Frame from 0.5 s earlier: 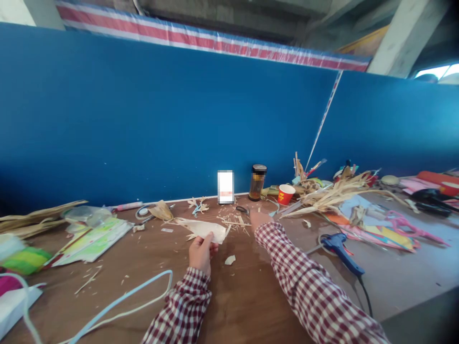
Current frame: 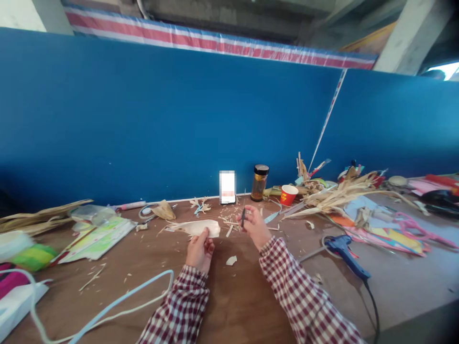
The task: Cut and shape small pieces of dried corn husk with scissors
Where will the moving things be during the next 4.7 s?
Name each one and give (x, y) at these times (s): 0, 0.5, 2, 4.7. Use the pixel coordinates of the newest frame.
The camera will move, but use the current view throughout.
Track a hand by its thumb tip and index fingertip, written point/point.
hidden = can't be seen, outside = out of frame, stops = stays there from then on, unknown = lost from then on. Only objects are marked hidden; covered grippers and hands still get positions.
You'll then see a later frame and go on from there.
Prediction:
black-handled scissors: (243, 218) (235, 232) (231, 240) (223, 250)
left hand: (209, 228)/(206, 232) (217, 230)/(219, 227) (210, 229)/(208, 230) unknown
right hand: (242, 221)/(243, 207) (228, 237)/(228, 229) (222, 244)/(223, 234) (213, 250)/(213, 252)

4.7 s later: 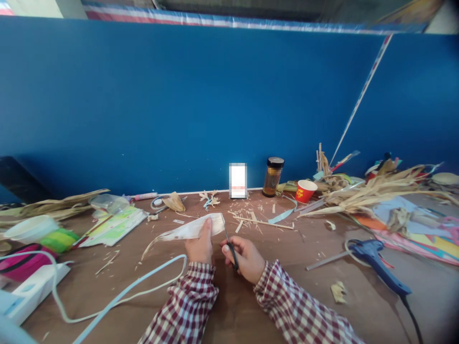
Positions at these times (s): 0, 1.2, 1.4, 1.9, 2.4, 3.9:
wide pale corn husk: hidden (196, 227) (201, 226) (203, 227) (214, 223) (211, 221)
black-handled scissors: (232, 249) (239, 245) (246, 225) (256, 222) (261, 224) (267, 218)
right hand: (222, 247)/(222, 248) (230, 238)/(230, 237) (243, 233)/(248, 225) (251, 233)/(259, 215) (261, 229)/(264, 220) (270, 226)/(272, 220)

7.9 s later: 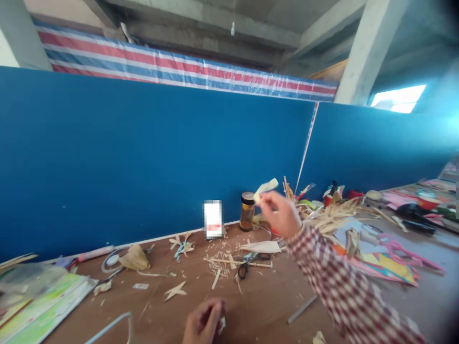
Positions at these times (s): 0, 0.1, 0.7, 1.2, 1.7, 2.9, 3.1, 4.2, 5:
long yellow-green husk strip: (265, 188) (242, 228) (193, 294) (196, 285) (190, 297) (198, 320) (201, 315) (213, 305) (214, 305)
left hand: (216, 299)/(226, 300) (205, 295)/(222, 291) (173, 280)/(178, 274) (158, 283)/(162, 271) (154, 284)/(154, 265) (169, 281)/(176, 268) (159, 280)/(166, 268) (212, 298)/(212, 303) (213, 299)/(213, 304)
right hand: (260, 206)/(256, 205) (235, 255)/(228, 256) (213, 303)/(217, 311) (227, 282)/(229, 291) (220, 285)/(218, 279) (198, 331)/(206, 333) (204, 319)/(208, 328) (211, 298)/(215, 298) (212, 298)/(214, 301)

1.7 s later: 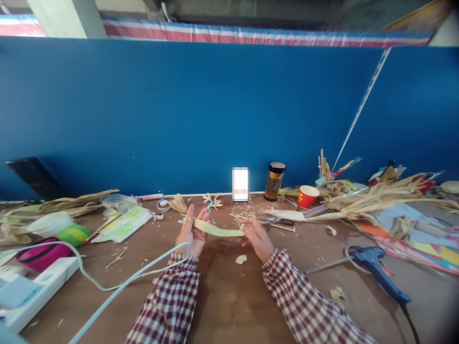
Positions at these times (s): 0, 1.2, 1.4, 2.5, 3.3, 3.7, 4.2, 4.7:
long yellow-green husk strip: (219, 231) (226, 246) (228, 244) (238, 240) (239, 240) (237, 242) (218, 235) (221, 230)
left hand: (193, 216)/(193, 205) (204, 217)/(209, 210) (196, 216)/(201, 209) (237, 234)/(237, 239) (238, 235)/(237, 240) (232, 234)/(231, 239) (215, 225)/(214, 228) (222, 227)/(222, 225)
right hand: (244, 228)/(242, 225) (226, 249)/(231, 255) (230, 243)/(233, 253) (237, 233)/(239, 236) (237, 234)/(239, 237) (238, 235)/(239, 238) (369, 179)/(374, 185) (318, 172)/(319, 170)

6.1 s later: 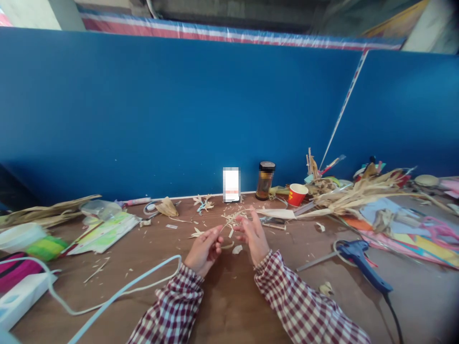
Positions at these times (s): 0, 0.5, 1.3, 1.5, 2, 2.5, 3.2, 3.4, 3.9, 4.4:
long yellow-green husk strip: (223, 241) (233, 237) (233, 240) (235, 242) (235, 251) (236, 248) (236, 244) (224, 238) (220, 243) (212, 243)
left hand: (219, 231)/(223, 226) (230, 240)/(235, 247) (234, 243)/(239, 247) (238, 248)/(242, 253) (240, 256)/(235, 261) (239, 256)/(237, 265) (236, 249)/(236, 252) (228, 240)/(229, 239) (218, 234)/(219, 234) (203, 227)/(203, 227)
right hand: (245, 220)/(251, 207) (242, 221)/(240, 216) (234, 227)/(230, 232) (233, 228)/(231, 234) (235, 227)/(239, 235) (236, 226)/(238, 234) (236, 224)/(236, 232) (234, 226)/(228, 228) (223, 242)/(220, 254) (221, 254)/(218, 262)

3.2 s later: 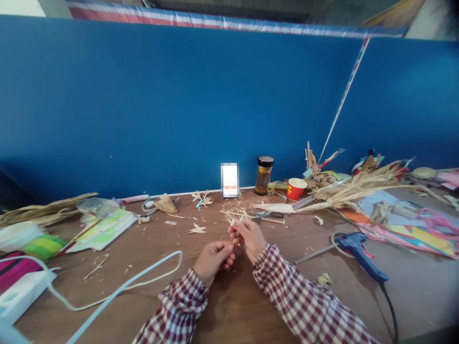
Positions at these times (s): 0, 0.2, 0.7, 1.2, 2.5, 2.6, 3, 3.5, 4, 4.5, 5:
long yellow-green husk strip: (235, 239) (223, 233) (218, 238) (211, 238) (219, 248) (222, 252) (230, 243) (235, 238) (227, 242) stops
left hand: (235, 243)/(235, 247) (227, 235)/(227, 233) (217, 229)/(217, 229) (201, 222)/(201, 223) (206, 225)/(205, 227) (203, 225)/(203, 226) (182, 223)/(183, 223) (226, 235)/(231, 229) (224, 236)/(228, 233) (225, 238)/(230, 236) (225, 238)/(221, 246)
right hand: (235, 219)/(235, 227) (233, 221)/(226, 223) (221, 237)/(219, 249) (220, 248)/(217, 256) (226, 263)/(230, 261) (230, 267)/(234, 263) (240, 254)/(244, 253) (235, 240)/(238, 244) (230, 251)/(230, 255) (229, 249)/(223, 257) (225, 253)/(225, 258)

